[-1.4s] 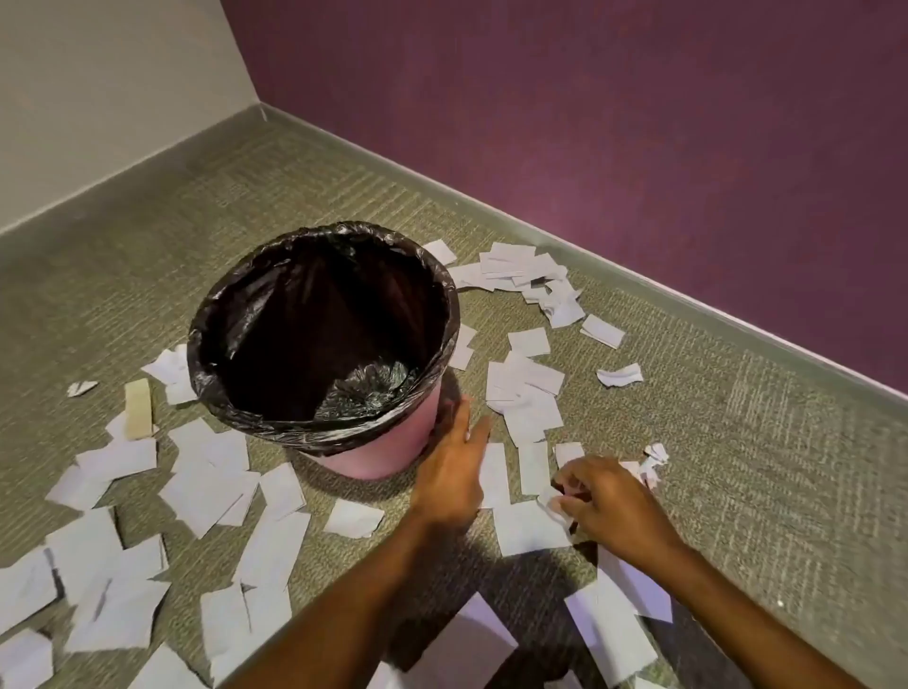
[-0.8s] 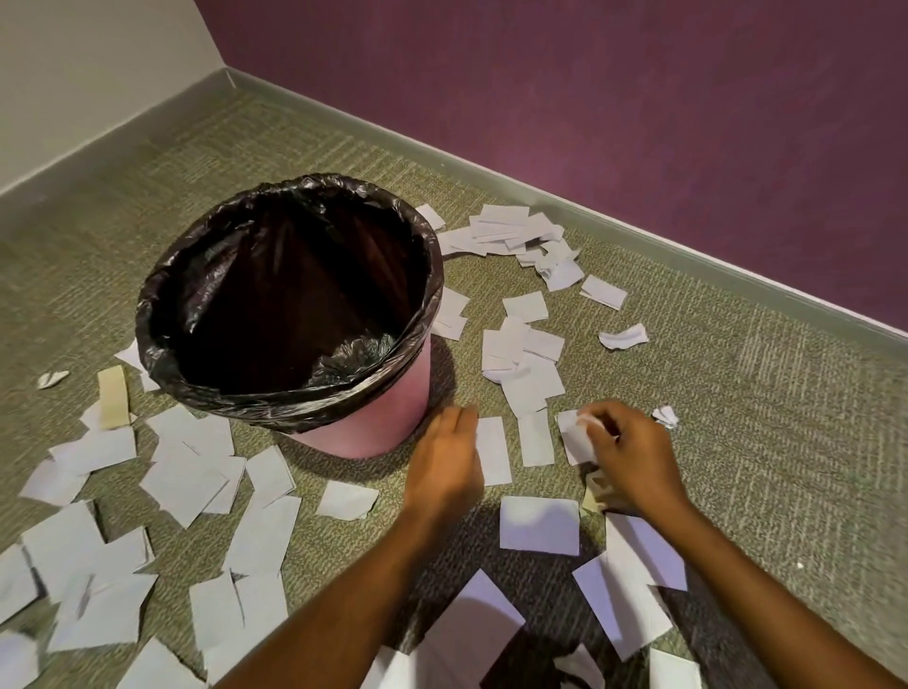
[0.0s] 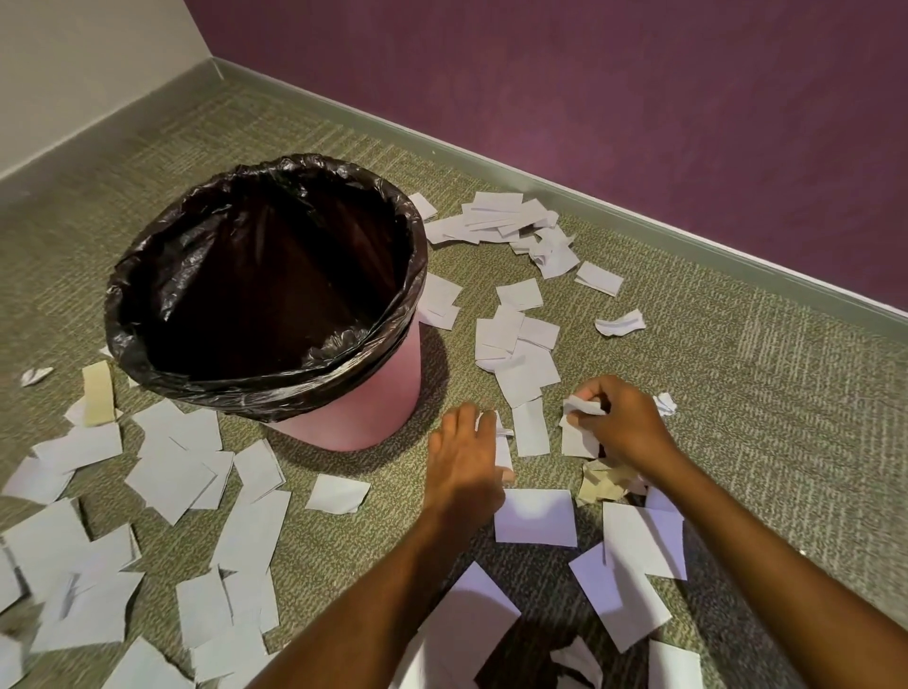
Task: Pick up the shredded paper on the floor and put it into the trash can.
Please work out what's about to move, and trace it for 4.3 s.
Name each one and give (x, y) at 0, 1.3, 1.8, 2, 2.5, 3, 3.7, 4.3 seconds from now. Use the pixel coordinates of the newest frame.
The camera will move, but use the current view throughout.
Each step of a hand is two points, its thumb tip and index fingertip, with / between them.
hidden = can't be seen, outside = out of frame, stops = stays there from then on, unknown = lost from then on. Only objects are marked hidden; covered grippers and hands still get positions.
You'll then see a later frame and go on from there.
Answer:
bunch of small white paper scraps: (522, 430) (539, 211) (336, 251) (327, 332) stops
bunch of white paper pieces: (536, 517) (536, 517) (536, 517) (536, 517) (536, 517) (550, 509) (633, 450) (639, 452)
crumpled tan paper: (607, 482) (607, 482) (607, 482) (607, 482) (607, 482) (596, 487) (680, 407) (670, 406)
left hand: (508, 466)/(493, 408) (514, 244)/(501, 205) (140, 130)/(268, 173) (102, 122)/(189, 151) (563, 493)/(540, 465) (540, 558)/(528, 502) (608, 445)/(605, 433) (634, 460)/(612, 408)
right hand: (572, 418)/(579, 408) (532, 229)/(534, 202) (317, 235)/(297, 162) (330, 196)/(318, 142) (592, 355)/(588, 340) (608, 497)/(579, 462) (665, 404)/(680, 397) (651, 435)/(664, 406)

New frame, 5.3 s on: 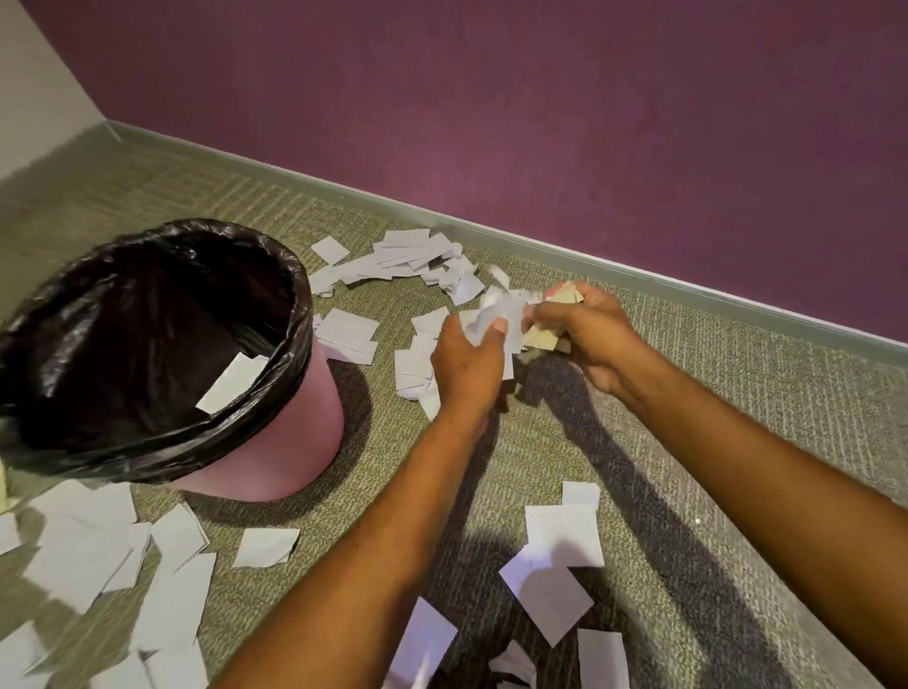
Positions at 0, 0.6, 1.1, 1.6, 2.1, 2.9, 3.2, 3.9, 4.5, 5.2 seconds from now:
bunch of white paper pieces: (498, 318) (137, 177) (140, 414) hidden hidden hidden hidden hidden hidden hidden
crumpled tan paper: (552, 317) (177, 190) (111, 321) hidden hidden hidden hidden hidden hidden hidden
stack of overlapping white paper pieces: (82, 547) (82, 547) (82, 547) (82, 547) (82, 547) (72, 548) (77, 561) (103, 558) (28, 568) outside
bunch of white paper pieces: (175, 590) (175, 590) (175, 590) (175, 590) (175, 590) (172, 594) (160, 609) (167, 616) (172, 613) outside
left hand: (494, 318)/(464, 310) (190, 197)/(194, 194) (72, 316)/(86, 326) outside (57, 593)/(18, 545) outside (69, 578)/(64, 562) (105, 587)/(94, 529) (47, 587)/(24, 558) outside
right hand: (524, 321)/(539, 303) (174, 187)/(185, 156) (112, 294)/(142, 268) outside (15, 608)/(3, 584) (171, 533)/(150, 529) (148, 595)/(138, 585) (178, 626)/(138, 605) (178, 623)/(141, 588) outside

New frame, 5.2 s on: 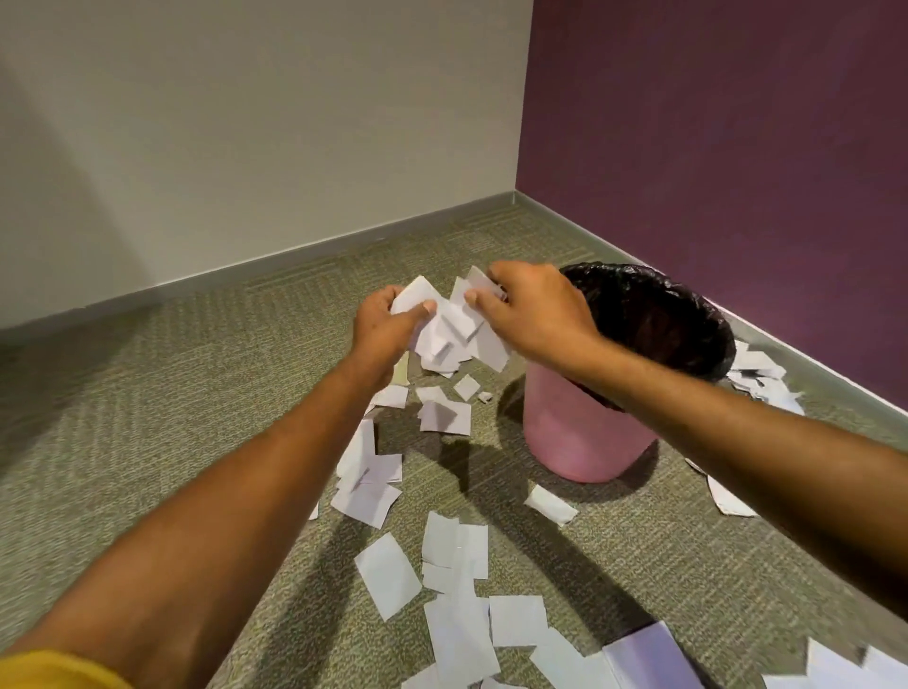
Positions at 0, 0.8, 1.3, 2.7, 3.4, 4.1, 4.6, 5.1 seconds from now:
bunch of white paper slips: (454, 550) (454, 550) (454, 550) (455, 548) (454, 549) (455, 543) (386, 501) (396, 560)
small torn white paper piece: (550, 504) (550, 504) (550, 504) hidden hidden (505, 540) hidden hidden
small white paper square: (518, 621) (518, 621) (518, 621) (518, 621) (511, 623) (515, 554) hidden hidden
left hand: (431, 307)/(422, 300) (555, 278)/(537, 268) (465, 471)/(465, 456) (441, 531)/(457, 517) (463, 563)/(466, 523) (443, 529)/(455, 521) (392, 516)/(387, 488) (394, 602)/(406, 528)
right hand: (473, 288)/(504, 307) (633, 265)/(645, 284) (530, 314)/(540, 326) (563, 509)/(533, 487) (508, 642)/(493, 577) (511, 550)/(502, 541) (454, 581)/(458, 519) (451, 569)/(455, 521)

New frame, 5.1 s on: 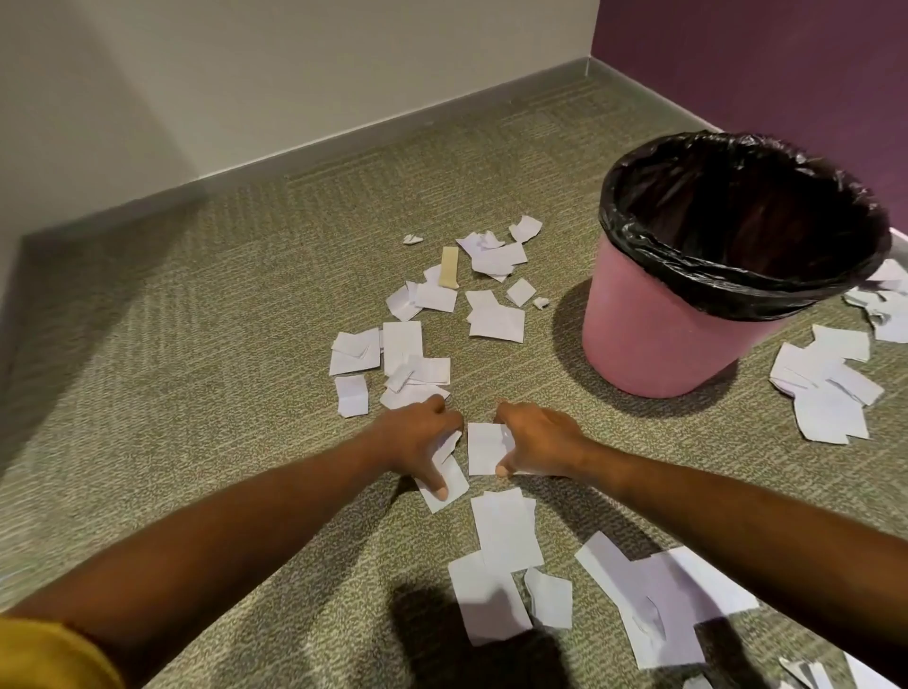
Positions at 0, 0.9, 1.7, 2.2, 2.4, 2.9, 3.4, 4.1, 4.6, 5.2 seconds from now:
bunch of white paper slips: (444, 457) (488, 324) (749, 176) hidden hidden hidden hidden hidden hidden hidden
small torn white paper piece: hidden (517, 298) (808, 230) hidden hidden hidden hidden hidden hidden hidden
white paper rectangle: (444, 483) (490, 331) (765, 174) hidden hidden hidden hidden hidden hidden hidden
small white paper square: hidden (517, 300) (799, 229) hidden hidden hidden hidden hidden hidden hidden
bunch of torn white paper pieces: (506, 528) (506, 528) (506, 528) (506, 528) (506, 528) (506, 528) (506, 528) (509, 526) (507, 520) (557, 340)
small folded white paper scrap: (549, 598) (549, 598) (549, 598) (549, 598) (549, 598) (549, 598) (549, 598) (562, 615) (527, 628) (567, 388)
left hand: (441, 495)/(454, 429) (476, 309)/(488, 288) (732, 173)/(740, 178) (727, 134)/(704, 168) (673, 141)/(690, 176) (586, 312)/(575, 341) (489, 519)/(531, 478) (497, 535)/(546, 497) (496, 489)/(505, 490) (537, 337)/(531, 331)
right hand: (498, 471)/(504, 426) (506, 323)/(506, 306) (772, 172)/(755, 185) (744, 191)/(736, 202) (760, 160)/(761, 178) (625, 295)/(647, 316) (544, 577)/(526, 539) (573, 591)/(544, 580) (518, 621)/(530, 601) (568, 384)/(570, 375)

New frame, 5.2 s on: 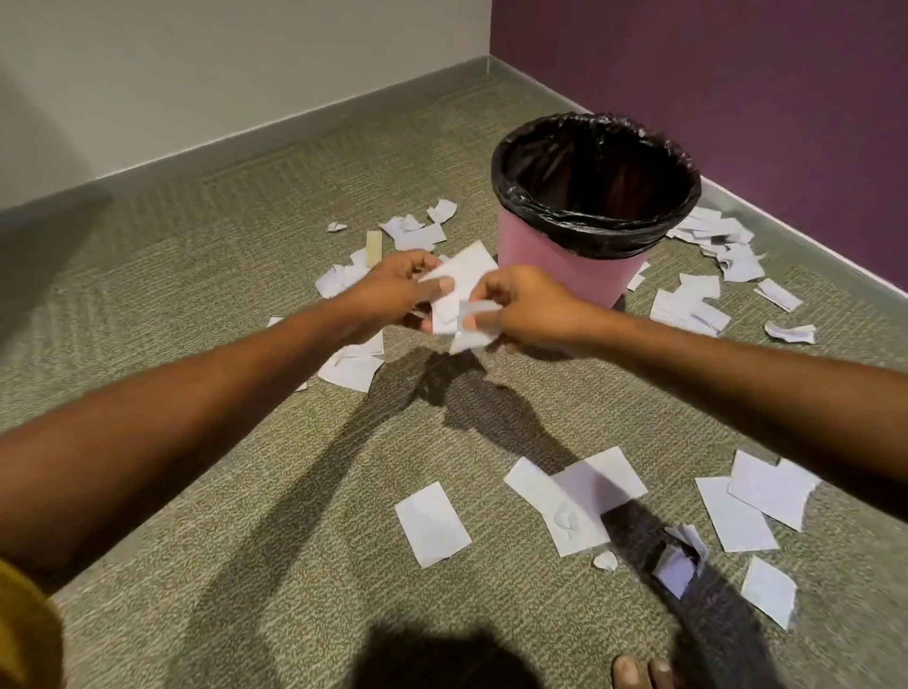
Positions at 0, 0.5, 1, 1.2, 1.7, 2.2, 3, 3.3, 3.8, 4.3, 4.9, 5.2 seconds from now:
bunch of torn white paper pieces: (464, 288) (542, 136) hidden hidden hidden hidden hidden hidden hidden hidden hidden hidden
small folded white paper scrap: (475, 327) (586, 151) hidden hidden hidden hidden hidden hidden hidden hidden hidden hidden
white paper rectangle: (433, 524) (433, 524) (433, 524) (433, 524) (433, 524) (441, 535) (448, 526) (460, 524) (497, 512) (560, 525) (522, 528) (512, 525)
narrow white paper piece: (528, 480) (528, 480) (528, 480) (528, 480) (528, 480) (523, 478) (516, 480) (518, 479) (535, 454) (587, 408) (621, 542) (627, 481)
white paper square: (606, 480) (606, 480) (606, 480) (606, 480) (606, 480) (606, 480) (606, 480) (606, 480) (623, 464) (639, 449) (606, 457) (606, 457)
left hand: (447, 288)/(443, 285) (526, 146)/(517, 140) (542, 155)/(542, 158) (536, 181)/(525, 191) (488, 459)/(487, 433) (423, 537)/(466, 495) (442, 513)/(462, 496) (469, 504)/(474, 499) (511, 500)/(512, 496) (572, 534)/(582, 501) (552, 513)/(545, 496) (547, 517)/(534, 498)
right hand: (475, 322)/(476, 315) (581, 150)/(579, 136) (613, 165)/(609, 161) (582, 167)/(590, 173) (519, 390)/(524, 383) (515, 500)/(524, 455) (531, 493)/(517, 466) (536, 484)/(519, 464) (537, 463)/(530, 456) (575, 412)/(565, 399) (596, 571)/(598, 537) (608, 569)/(594, 537)

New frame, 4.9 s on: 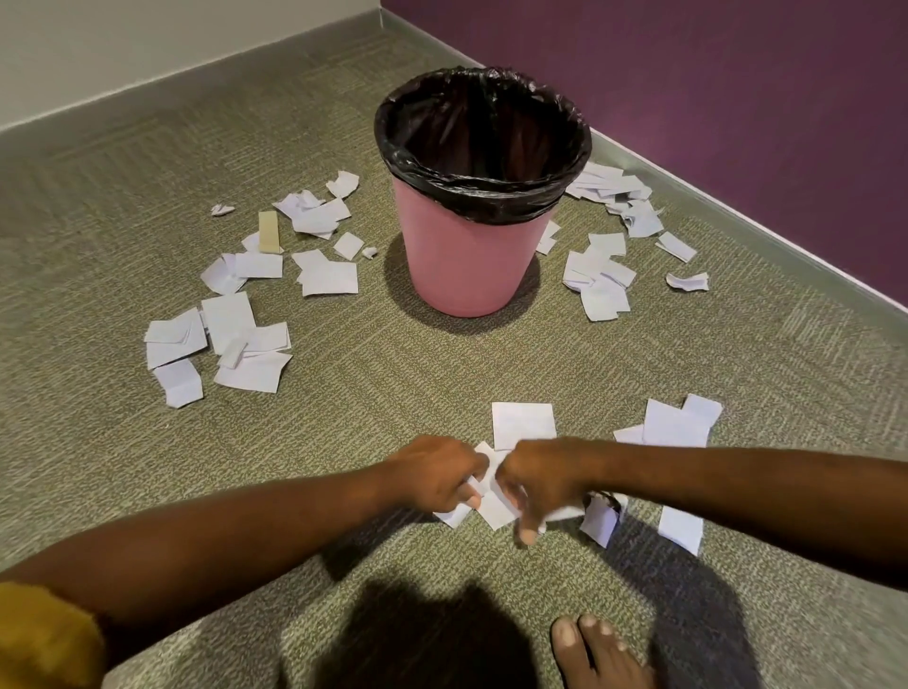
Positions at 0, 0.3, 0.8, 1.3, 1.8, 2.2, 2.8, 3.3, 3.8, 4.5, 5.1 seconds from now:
white paper rectangle: (454, 509) (444, 507) (464, 327) (482, 63) (493, 125) (501, 171) hidden hidden hidden hidden hidden
narrow white paper piece: (546, 507) (545, 452) (542, 329) (549, 90) hidden hidden hidden hidden hidden hidden hidden
white paper square: (524, 425) (524, 425) (524, 425) (524, 425) (524, 425) (524, 425) (524, 425) (524, 439) (514, 429) (523, 435) (490, 477)
left hand: (481, 489)/(474, 472) (477, 494)/(463, 476) (484, 292)/(497, 318) (455, 39)/(494, 78) (473, 51)/(480, 110) (484, 37)/(480, 97) (560, 268)/(551, 297) (498, 475)/(496, 456) (470, 494)/(502, 459) (467, 505)/(495, 462) (460, 506)/(467, 486)
right hand: (525, 540)/(525, 505) (538, 533)/(523, 504) (499, 324)/(506, 318) (527, 80)/(517, 78) (533, 102)/(521, 113) (571, 93)/(559, 104) (542, 378)/(528, 360) (519, 458)/(489, 399) (522, 458)/(500, 419) (535, 432)/(523, 425) (505, 502)/(499, 447)

